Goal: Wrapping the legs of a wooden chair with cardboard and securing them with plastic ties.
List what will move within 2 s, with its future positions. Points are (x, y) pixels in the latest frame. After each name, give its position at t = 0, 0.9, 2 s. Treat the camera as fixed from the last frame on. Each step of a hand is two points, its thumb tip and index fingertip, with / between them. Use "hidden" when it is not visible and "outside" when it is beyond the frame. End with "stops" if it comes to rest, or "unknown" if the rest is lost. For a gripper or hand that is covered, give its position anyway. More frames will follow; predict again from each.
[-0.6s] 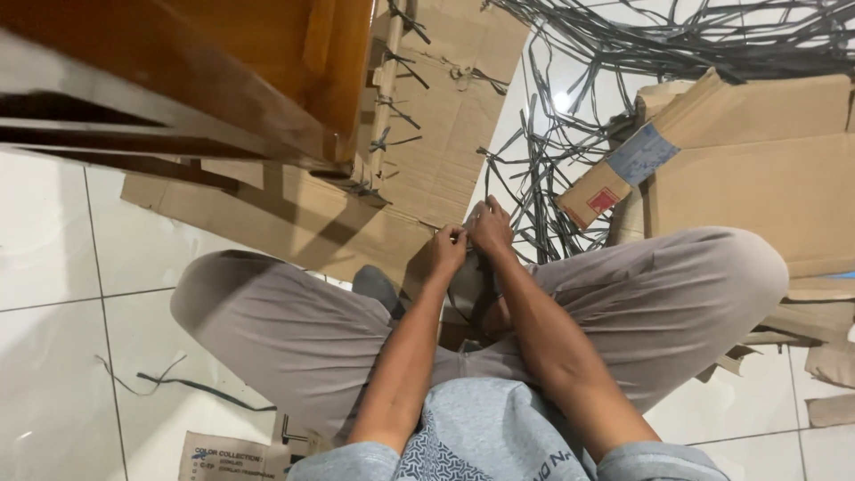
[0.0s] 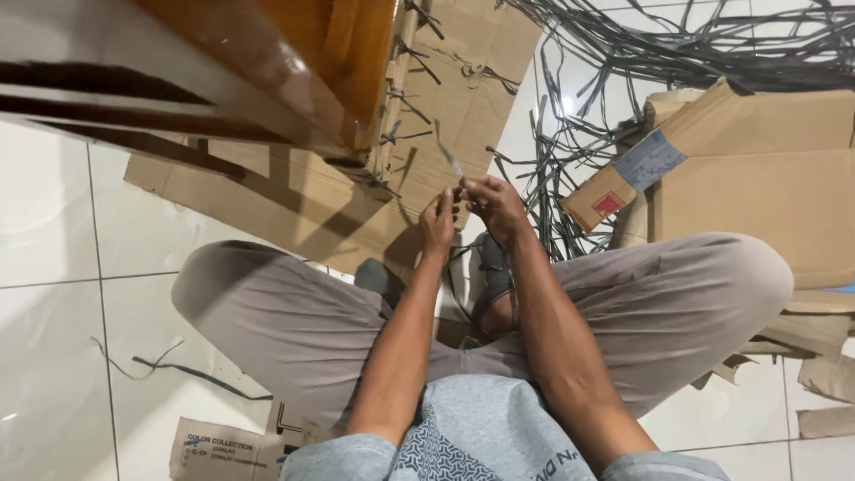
black plastic tie: (457, 200) (380, 162) (385, 181)
left hand: (450, 190)/(458, 195) (337, 154)/(333, 144) (380, 194)/(379, 198)
right hand: (467, 186)/(470, 182) (407, 152)/(397, 141) (398, 195)/(396, 193)

